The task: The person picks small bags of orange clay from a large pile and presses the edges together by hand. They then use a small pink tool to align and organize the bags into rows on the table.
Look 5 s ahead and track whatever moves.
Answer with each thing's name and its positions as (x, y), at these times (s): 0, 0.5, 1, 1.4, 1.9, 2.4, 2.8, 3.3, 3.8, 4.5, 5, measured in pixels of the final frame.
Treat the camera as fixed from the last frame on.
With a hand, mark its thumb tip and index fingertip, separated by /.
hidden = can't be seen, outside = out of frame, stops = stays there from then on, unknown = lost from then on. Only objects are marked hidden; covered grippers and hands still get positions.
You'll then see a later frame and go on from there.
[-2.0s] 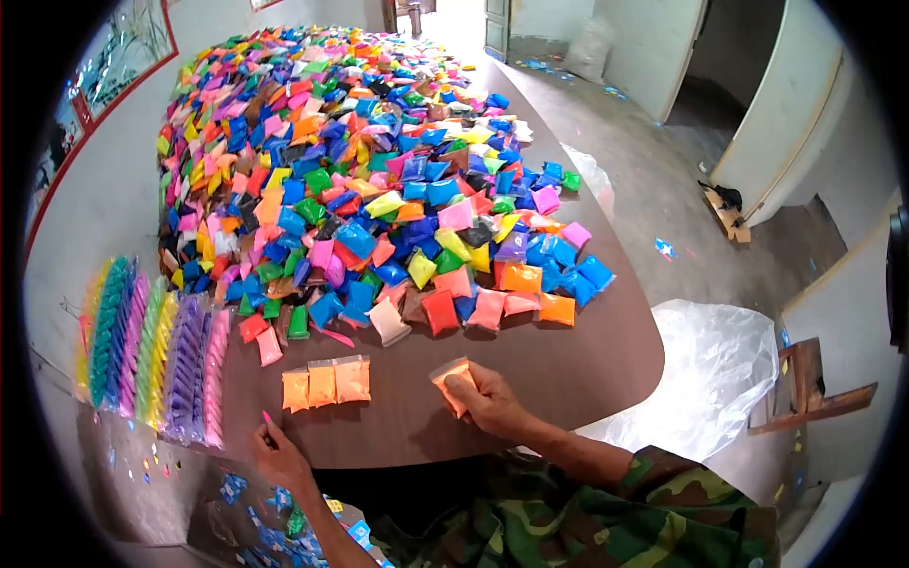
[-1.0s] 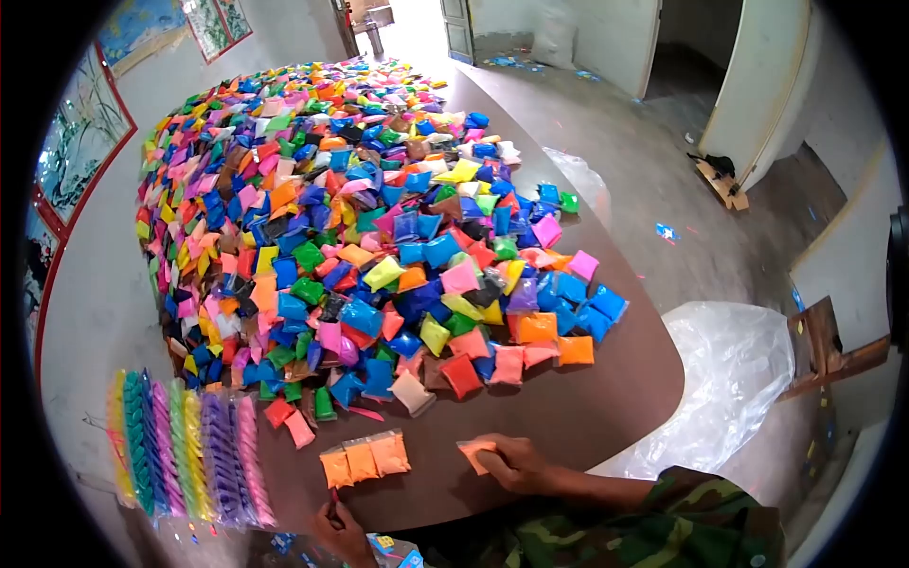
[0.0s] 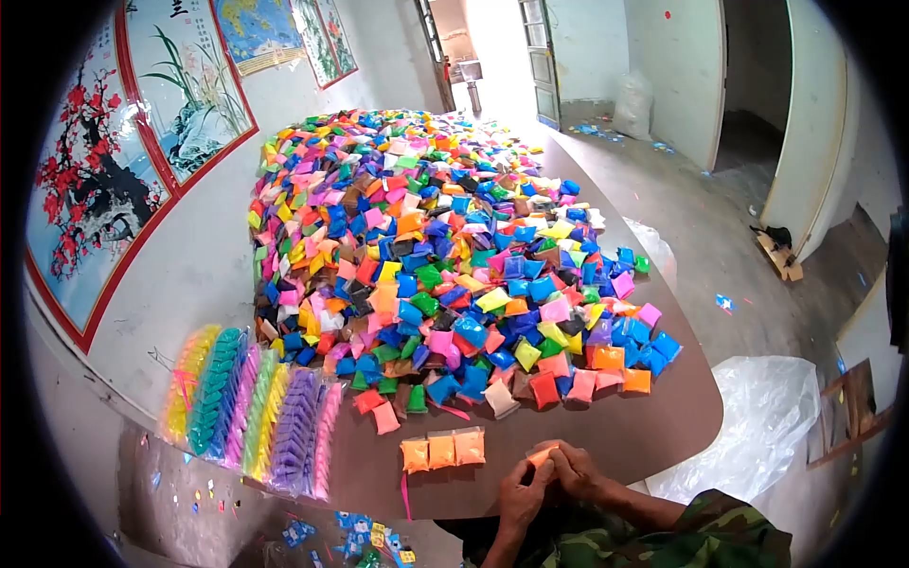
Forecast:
small bag of orange clay: (541, 457) (538, 458) (536, 463) (526, 467) (527, 467) (525, 478) (527, 488) (523, 472) stops
left hand: (548, 463)/(544, 459) (538, 468)/(536, 462) (535, 473)/(531, 473) (524, 477)/(524, 479) (523, 475)/(521, 475) (522, 475)/(517, 475) (517, 474)/(516, 477) (521, 479)/(520, 479) stops
right hand: (553, 452)/(540, 448) (550, 455)/(544, 459) (541, 462)/(542, 466) (533, 469)/(529, 469) (530, 472)/(526, 470) (530, 472)/(524, 472) (529, 475)/(529, 474) (529, 469)/(525, 466) stops

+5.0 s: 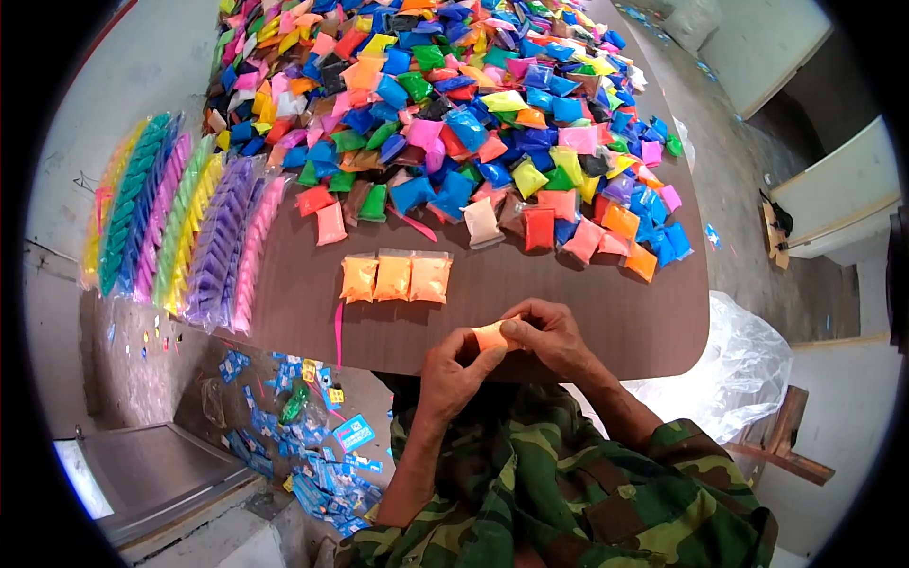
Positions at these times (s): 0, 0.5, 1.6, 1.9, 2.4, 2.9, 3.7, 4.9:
small bag of orange clay: (496, 337) (492, 339) (486, 335) (491, 335) (489, 336) (491, 341) (481, 346) (468, 333)
left hand: (497, 346)/(487, 342) (492, 344)/(487, 340) (483, 345)/(478, 339) (489, 347)/(482, 341) (485, 342)/(480, 340) (490, 347)/(484, 340) (482, 354)/(473, 343) (469, 353)/(454, 335)
right hand: (505, 328)/(500, 326) (503, 337)/(497, 330) (500, 338)/(495, 322) (500, 345)/(498, 324) (498, 344)/(495, 323) (503, 338)/(499, 331) (497, 352)/(494, 336) (532, 333)/(529, 322)

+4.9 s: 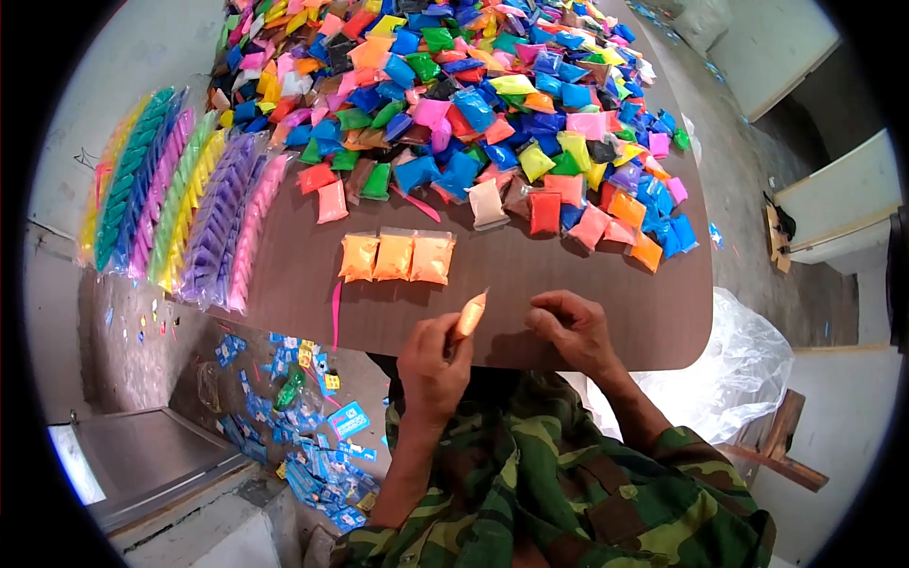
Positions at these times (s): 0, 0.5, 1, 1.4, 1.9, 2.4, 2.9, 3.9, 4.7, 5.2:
small bag of orange clay: (470, 315) (503, 314) (503, 327) (508, 326) (510, 332) (512, 332) (519, 330) (521, 337) (513, 342) (513, 344)
small pink plastic tool: (337, 312) (337, 312) (336, 310) (357, 319) (472, 338) (499, 320) (516, 324) (495, 328) (500, 351) (476, 344)
left hand: (470, 336)/(456, 317) (512, 367)/(506, 333) (343, 325)/(329, 312) (366, 360)/(357, 337) (456, 351)/(451, 347) (488, 331)/(479, 336) (504, 330)/(495, 335) (483, 337)/(474, 342) (488, 361)/(477, 367) (470, 361)/(462, 365)
right hand: (535, 318)/(532, 306) (514, 363)/(512, 331) (513, 356)/(508, 331) (516, 371)/(511, 336) (516, 372)/(512, 339) (516, 367)/(515, 339) (524, 365)/(521, 336) (523, 357)/(532, 341) (525, 345)/(528, 333) (526, 346)/(528, 335)

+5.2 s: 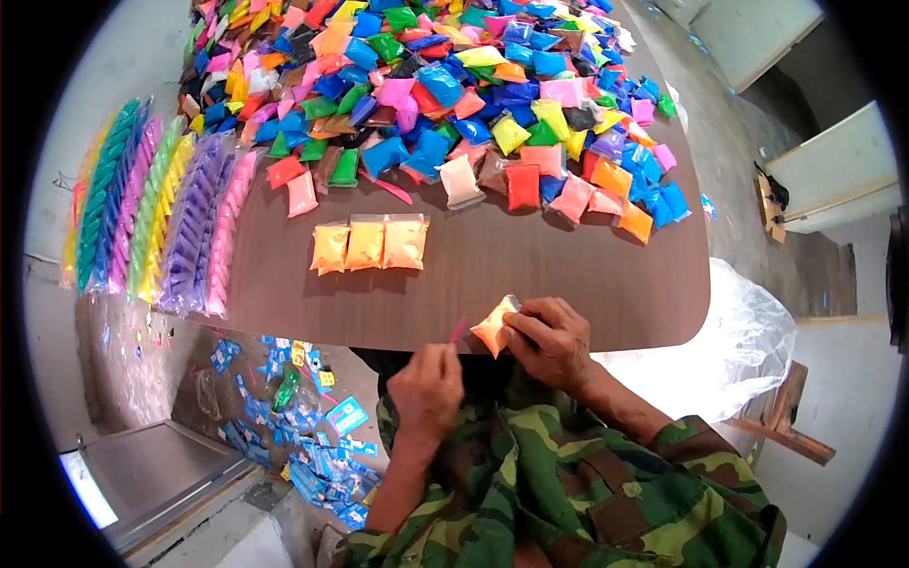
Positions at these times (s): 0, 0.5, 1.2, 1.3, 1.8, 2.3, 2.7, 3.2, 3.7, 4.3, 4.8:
small bag of orange clay: (496, 328) (496, 327) (492, 330) (493, 329) (493, 328) (493, 331) (492, 334) (497, 338) (464, 331) (369, 310) (341, 302)
small pink plastic tool: (457, 331) (449, 334) (479, 339) (451, 328) (461, 327) (490, 324) (483, 329) (336, 310) (268, 262) stops
left hand: (452, 349)/(444, 354) (445, 353)/(439, 361) (467, 350)/(458, 356) (450, 345)/(440, 352) (456, 345)/(446, 353) (472, 338)/(464, 345) (474, 339)/(467, 345) (334, 327)/(332, 335) (268, 278)/(265, 284) stops
right hand: (511, 330)/(512, 318) (512, 330)/(516, 319) (504, 338)/(512, 326) (503, 339)/(513, 326) (500, 340)/(512, 325) (501, 350)/(506, 336) (501, 352)/(507, 335) (522, 349)/(509, 336) (468, 353)/(466, 337) (361, 345)/(354, 319) (335, 329)/(323, 306)

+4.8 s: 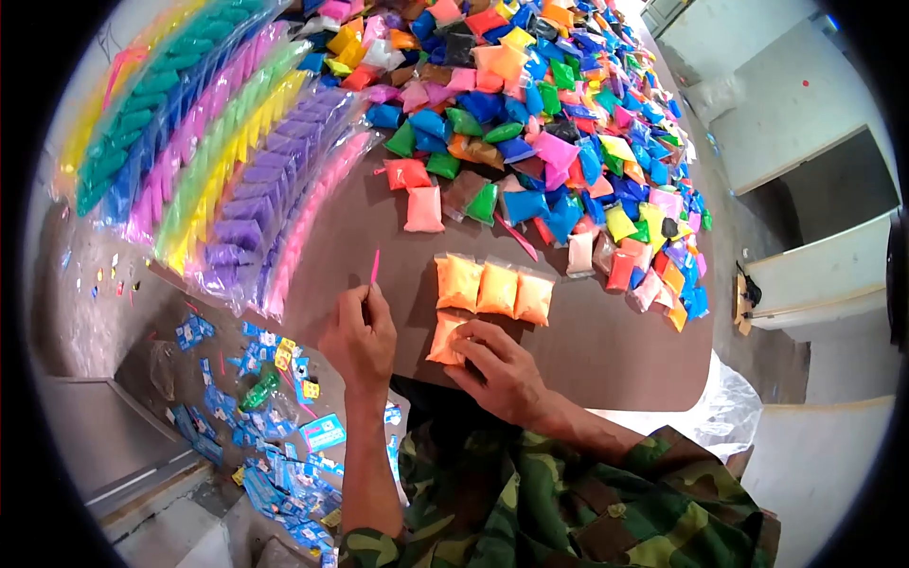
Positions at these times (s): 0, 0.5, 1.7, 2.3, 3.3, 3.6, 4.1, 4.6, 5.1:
small bag of orange clay: hidden hidden hidden (639, 123) (568, 276) (560, 313) (575, 357) stops
right hand: (453, 370)/(456, 346) (466, 379)/(470, 350) (616, 128)/(622, 110) (657, 135)/(640, 124) (582, 279)/(562, 273) (577, 314)/(557, 308) (599, 373)/(585, 357) (582, 399)/(577, 369) (571, 410)/(570, 368)

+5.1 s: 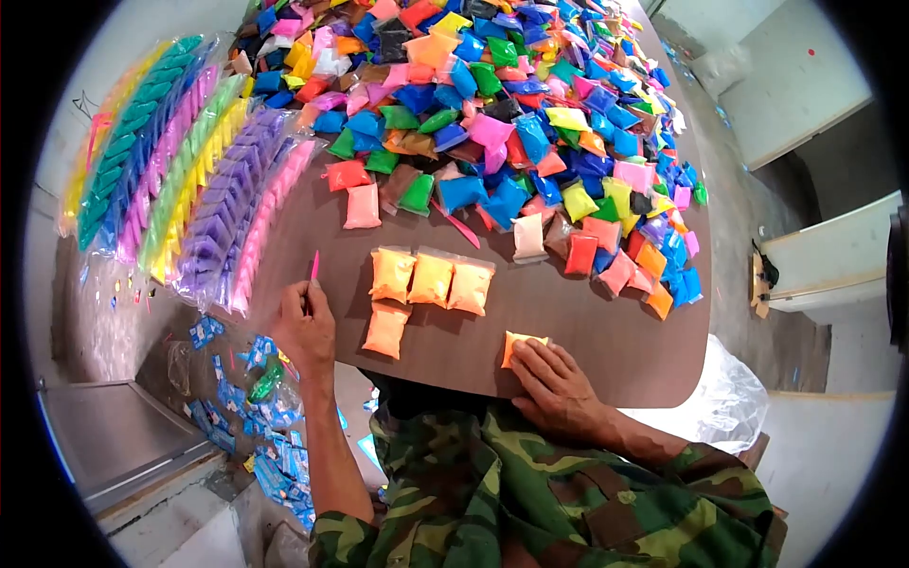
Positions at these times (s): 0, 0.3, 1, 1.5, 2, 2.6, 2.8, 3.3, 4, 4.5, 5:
right hand: (519, 404)/(514, 361) (522, 405)/(516, 361) (533, 397)/(530, 361) (517, 400)/(521, 358) (511, 397)/(520, 355) (516, 401)/(527, 359) (515, 408)/(529, 362) (525, 401)/(536, 356) (529, 390)/(536, 350) (528, 391)/(531, 352) (516, 398)/(522, 355)

